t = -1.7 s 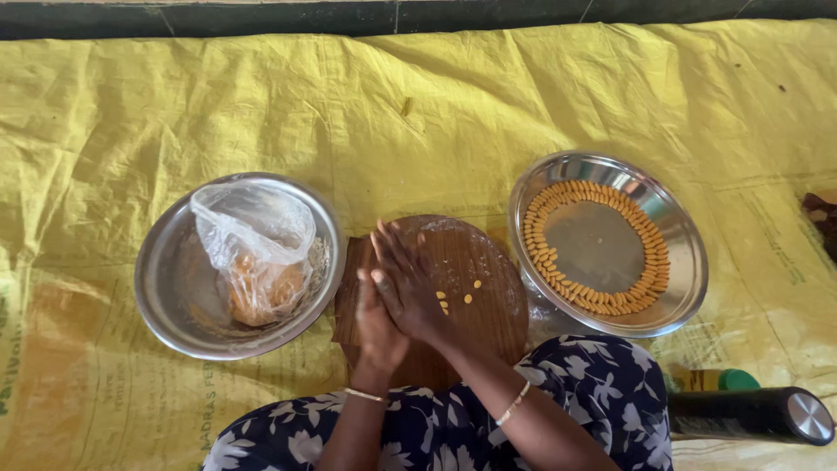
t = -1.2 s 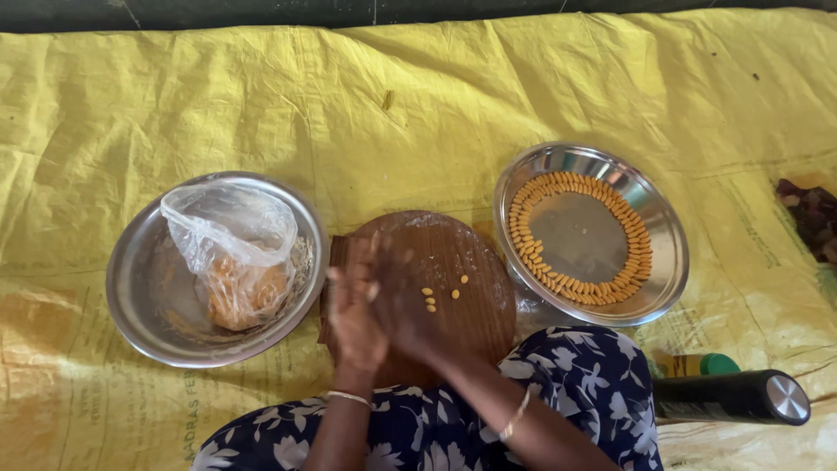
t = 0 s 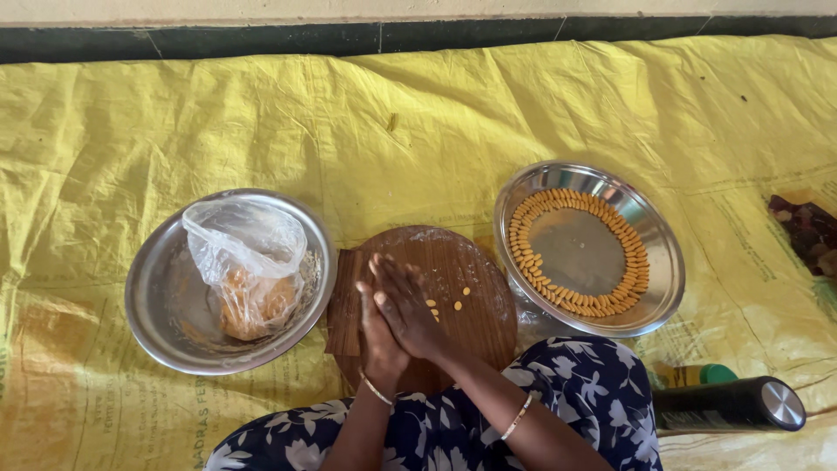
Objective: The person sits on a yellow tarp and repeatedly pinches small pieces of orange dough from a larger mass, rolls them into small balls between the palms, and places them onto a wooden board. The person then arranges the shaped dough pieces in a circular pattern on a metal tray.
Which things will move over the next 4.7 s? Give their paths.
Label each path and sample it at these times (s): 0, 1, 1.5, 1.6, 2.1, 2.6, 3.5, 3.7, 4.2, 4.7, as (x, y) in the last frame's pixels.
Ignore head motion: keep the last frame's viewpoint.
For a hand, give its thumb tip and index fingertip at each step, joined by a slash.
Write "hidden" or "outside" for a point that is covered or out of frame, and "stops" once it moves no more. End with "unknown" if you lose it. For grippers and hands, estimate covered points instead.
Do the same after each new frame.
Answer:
tiny orange dough pellet: hidden (492, 274) (498, 285) (485, 287) (480, 286) (479, 287) hidden hidden hidden (471, 291)
left hand: (356, 287)/(394, 264) (349, 284)/(371, 275) (401, 285)/(409, 281) (405, 288)/(410, 283) (412, 296)/(413, 287) (413, 302)/(416, 288) (418, 298)/(420, 289) (420, 299)/(421, 288) (425, 299)/(427, 288) (418, 342)/(404, 319)
right hand: (374, 302)/(367, 263) (501, 278)/(493, 267) (494, 283)/(485, 283) (487, 285)/(480, 282) (483, 286)/(476, 283) (482, 286)/(475, 286) (481, 288)/(477, 293) (483, 287)/(477, 295) (489, 290)/(483, 291) (471, 292)/(470, 292)

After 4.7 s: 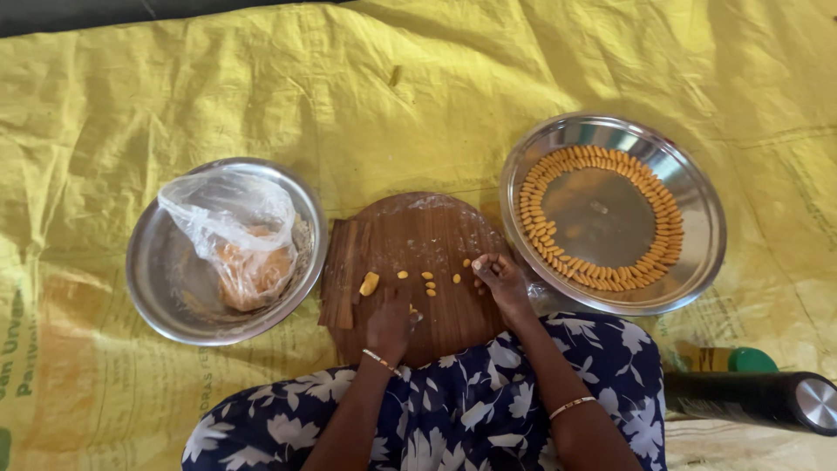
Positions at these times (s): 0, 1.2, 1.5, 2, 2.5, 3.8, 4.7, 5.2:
tiny orange dough pellet: (477, 266) hidden hidden hidden (460, 273) (450, 281) hidden hidden
left hand: (419, 315)/(406, 290) (415, 284)/(422, 280) (414, 283)/(422, 283) (418, 288)/(419, 283) (414, 311)/(417, 294) (418, 281)/(419, 268) (413, 288)/(409, 261) (409, 336)/(407, 333)
right hand: (476, 266)/(477, 266) (448, 296)/(440, 288) (449, 291)/(440, 286) (466, 275)/(463, 265) (465, 276)/(460, 266) (455, 286)/(449, 269) (465, 293)/(451, 277) (488, 252)/(487, 240)

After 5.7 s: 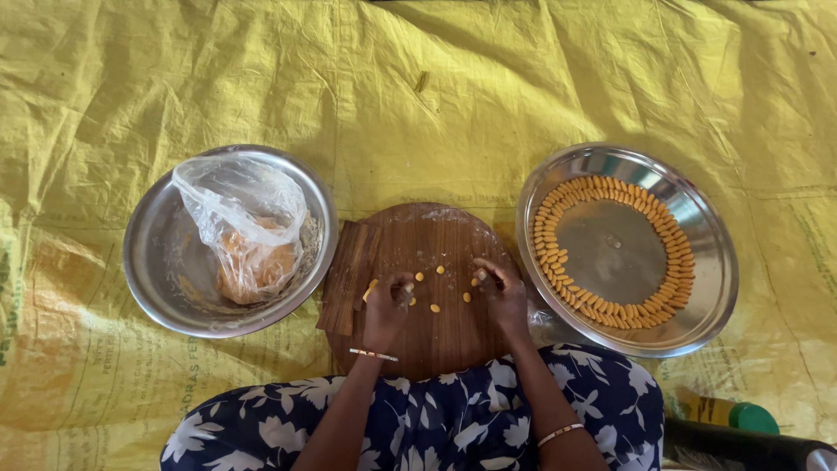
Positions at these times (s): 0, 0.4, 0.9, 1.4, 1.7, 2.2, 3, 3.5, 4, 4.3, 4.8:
small lump of orange dough: (370, 289) (370, 289) (370, 289) (370, 289) (370, 289) (370, 289) (370, 289) (370, 289) (398, 289) (413, 290) (440, 292)
left hand: (411, 285)/(410, 274) (412, 277)/(411, 276) (407, 275)/(410, 274) (410, 279)/(413, 278) (409, 278)/(414, 272) (417, 281)/(420, 279) (428, 291)/(421, 285) (426, 296)/(432, 279) (376, 304)/(375, 275) (408, 286)/(406, 267) (429, 289)/(428, 281)
right hand: (477, 270)/(477, 261) (471, 274)/(469, 266) (476, 273)/(475, 269) (467, 279)/(473, 278) (463, 280)/(468, 277) (459, 284)/(463, 280) (460, 283)/(462, 274) (461, 280)/(462, 268) (466, 281)/(463, 265) (452, 290)/(445, 269) (438, 301)/(440, 279)

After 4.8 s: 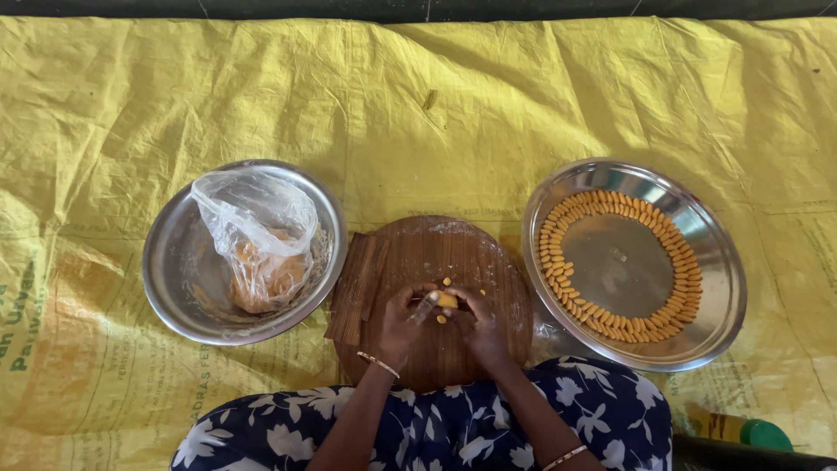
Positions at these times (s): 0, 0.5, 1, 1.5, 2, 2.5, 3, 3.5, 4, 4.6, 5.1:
small lump of orange dough: (446, 300) (445, 306) (441, 301) (450, 311) (445, 303) (435, 303) (434, 303) (466, 289) (465, 294) (463, 302) (430, 307)
left hand: (435, 298)/(435, 291) (443, 308)/(444, 300) (429, 291)/(437, 297) (442, 306)/(446, 303) (437, 298)/(440, 294) (437, 300)/(438, 297) (445, 308)/(441, 302) (403, 298)/(409, 285) (407, 312)/(404, 293) (422, 290)/(427, 276) (405, 316)/(416, 303)
right hand: (444, 310)/(447, 289) (454, 312)/(453, 298) (448, 316)/(444, 291) (458, 307)/(453, 299) (456, 310)/(451, 297) (453, 308)/(443, 297) (455, 318)/(450, 301) (472, 293)/(460, 295) (467, 296)/(460, 297) (476, 293)/(468, 290) (414, 324)/(409, 307)

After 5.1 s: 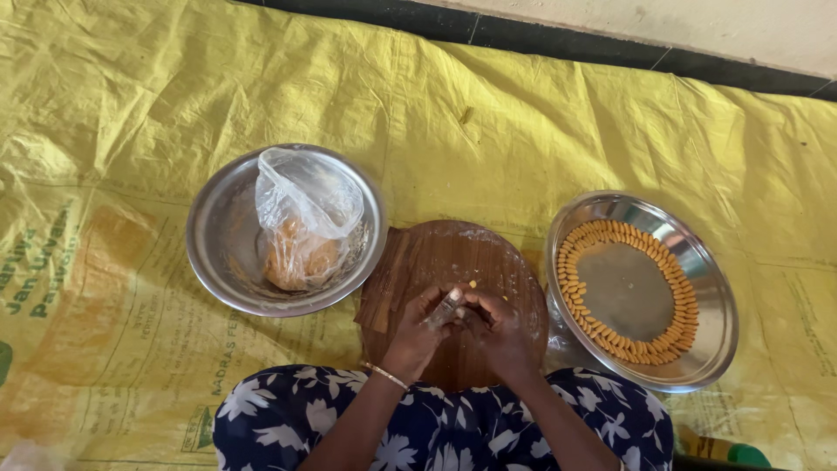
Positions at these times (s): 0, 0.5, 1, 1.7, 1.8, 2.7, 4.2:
small lump of orange dough: (489, 295) (457, 298) (426, 300) (424, 301) (424, 301) (424, 301) (442, 271)
left hand: (459, 304)/(467, 294) (449, 284)/(452, 279) (425, 254)/(430, 244) (426, 261)/(438, 253) (436, 266)/(454, 255) (433, 273)/(453, 271) (458, 273)/(457, 270)
right hand: (463, 314)/(459, 297) (453, 285)/(454, 272) (440, 302)/(437, 299) (466, 271)/(455, 262) (473, 252)/(464, 233) (437, 270)/(436, 231) (462, 277)/(461, 268)

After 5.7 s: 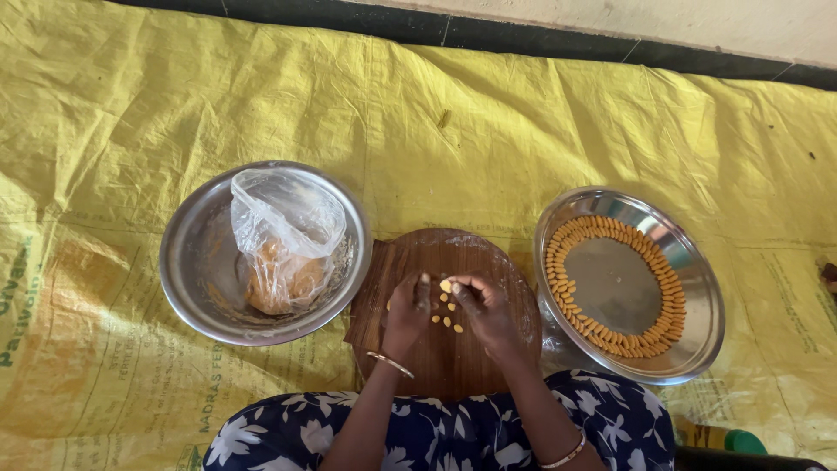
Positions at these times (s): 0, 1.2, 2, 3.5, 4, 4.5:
small lump of orange dough: (388, 305) hidden hidden hidden (433, 273) (449, 275)
left hand: (430, 281)/(436, 285) (396, 274)/(428, 263) (380, 288)/(401, 244) (381, 265)/(401, 255) (441, 274)/(446, 269) (434, 274)/(442, 269)
right hand: (456, 288)/(450, 283) (420, 279)/(407, 246) (395, 292)/(402, 249) (396, 330)/(390, 317) (448, 277)/(443, 264) (462, 273)/(453, 264)

